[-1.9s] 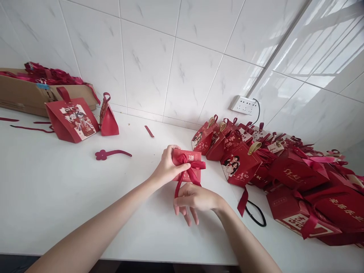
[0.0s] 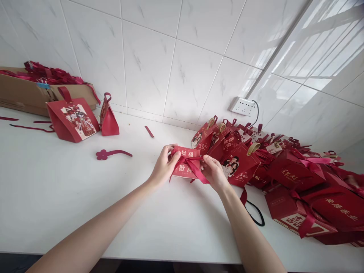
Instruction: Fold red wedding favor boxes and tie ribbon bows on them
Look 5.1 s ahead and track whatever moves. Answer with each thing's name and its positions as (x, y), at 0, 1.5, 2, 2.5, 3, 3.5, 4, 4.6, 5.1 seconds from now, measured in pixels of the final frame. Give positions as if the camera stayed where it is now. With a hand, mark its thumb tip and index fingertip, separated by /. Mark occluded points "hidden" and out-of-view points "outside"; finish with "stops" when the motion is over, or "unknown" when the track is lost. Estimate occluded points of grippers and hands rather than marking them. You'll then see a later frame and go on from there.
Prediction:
red favor box with double-happiness label and ribbon: (187, 163) (199, 148) (212, 151) (250, 173) (256, 175) (261, 177) (197, 157) (269, 200) (357, 271)
left hand: (180, 152)/(177, 150) (183, 166)/(171, 137) (185, 180)/(186, 149) (184, 181)/(194, 160) stops
right hand: (203, 155)/(204, 164) (203, 163)/(213, 142) (236, 152)/(215, 147) (224, 156)/(206, 164) (220, 160)/(204, 164) (223, 159)/(206, 164) (221, 160)/(204, 152) (254, 215)/(311, 205) outside

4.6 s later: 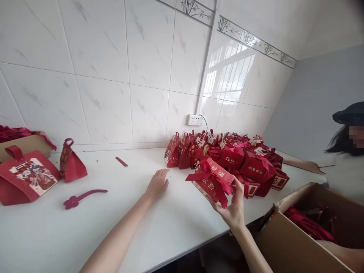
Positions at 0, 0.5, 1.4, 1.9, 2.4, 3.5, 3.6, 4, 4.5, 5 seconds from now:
red favor box with double-happiness label and ribbon: (213, 182) (243, 198) outside (359, 263) (354, 266) stops
left hand: (169, 180)/(172, 171) (244, 193)/(231, 164) (247, 227)/(253, 217) (238, 234)/(248, 228) (239, 233)/(248, 230) (244, 245)/(246, 233) (244, 246)/(246, 233) (245, 244)/(246, 232) stops
right hand: (211, 196)/(231, 175) (240, 219)/(266, 188) outside outside outside (296, 187)/(297, 185) (284, 175)/(283, 168) (243, 154)/(257, 149) (221, 145)/(236, 139) (221, 148)/(232, 141)

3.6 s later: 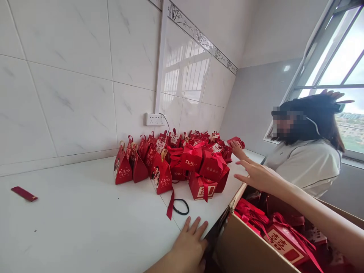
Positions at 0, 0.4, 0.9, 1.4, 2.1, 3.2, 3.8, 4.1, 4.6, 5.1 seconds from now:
red favor box with round gold emblem and ribbon: (192, 159) (192, 159) (191, 159) (190, 159) (170, 157) (126, 210) (135, 205) (128, 200) (115, 203) (104, 196)
left hand: (206, 268)/(208, 247) (207, 267)/(208, 247) (207, 267)/(207, 248) (209, 261)/(207, 246) (206, 266)/(207, 248) (114, 215)/(99, 197) (118, 212)/(113, 196) (114, 221)/(110, 195) (108, 211)/(97, 189) (119, 211)/(91, 194)
right hand: (235, 174)/(235, 166) (201, 157)/(213, 149) (179, 150)/(195, 141) (180, 153)/(191, 143) (167, 162)/(174, 136) (129, 218)/(127, 188) (135, 212)/(148, 179) (130, 216)/(143, 180) (119, 207)/(125, 180) (96, 227)/(120, 178)

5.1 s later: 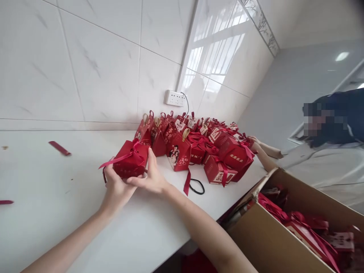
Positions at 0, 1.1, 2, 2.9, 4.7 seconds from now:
red favor box with round gold emblem and ribbon: (129, 162) (143, 170) (138, 172) (139, 168) hidden
left hand: (142, 177)/(117, 156) (141, 181)/(124, 155) (143, 186)/(131, 157) (140, 185)/(127, 156) (141, 185)/(128, 161)
right hand: (123, 186)/(144, 147) (161, 161)/(152, 147) (135, 181)/(135, 184) (154, 157)/(158, 169) unknown

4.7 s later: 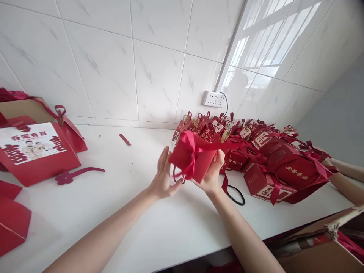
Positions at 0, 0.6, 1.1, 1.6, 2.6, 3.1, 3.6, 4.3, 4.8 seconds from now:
red favor box with round gold emblem and ribbon: hidden (261, 119) (332, 152) outside outside (306, 147) (221, 127) (170, 157) (173, 156)
left hand: (181, 177)/(174, 153) (175, 171)/(182, 160) (173, 172)/(179, 163) (174, 174)/(179, 168) (174, 174)/(179, 172) (174, 176)/(178, 173) (176, 169)/(174, 157) (164, 158)/(159, 150) (176, 168)/(158, 146)

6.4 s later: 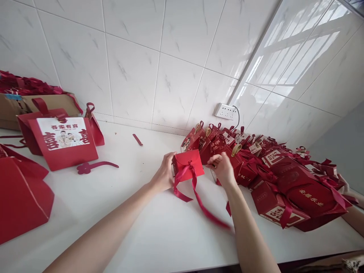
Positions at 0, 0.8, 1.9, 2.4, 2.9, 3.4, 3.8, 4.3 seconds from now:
red favor box with round gold emblem and ribbon: (188, 166) (186, 170) (170, 188) (167, 177) (171, 179) (172, 183) stops
left hand: (184, 180)/(177, 151) (170, 154)/(169, 160) (163, 159)/(160, 159) (165, 161)/(156, 171) (161, 168)/(150, 174) (168, 166)/(159, 174) (170, 171)/(162, 180) (171, 170)/(156, 178)
right hand: (223, 152)/(215, 161) (198, 159)/(205, 174) (217, 170)/(222, 177) (199, 173)/(206, 183) (207, 166)/(217, 175) (191, 171)/(195, 183) (186, 177)/(190, 186) (188, 182)/(194, 187)

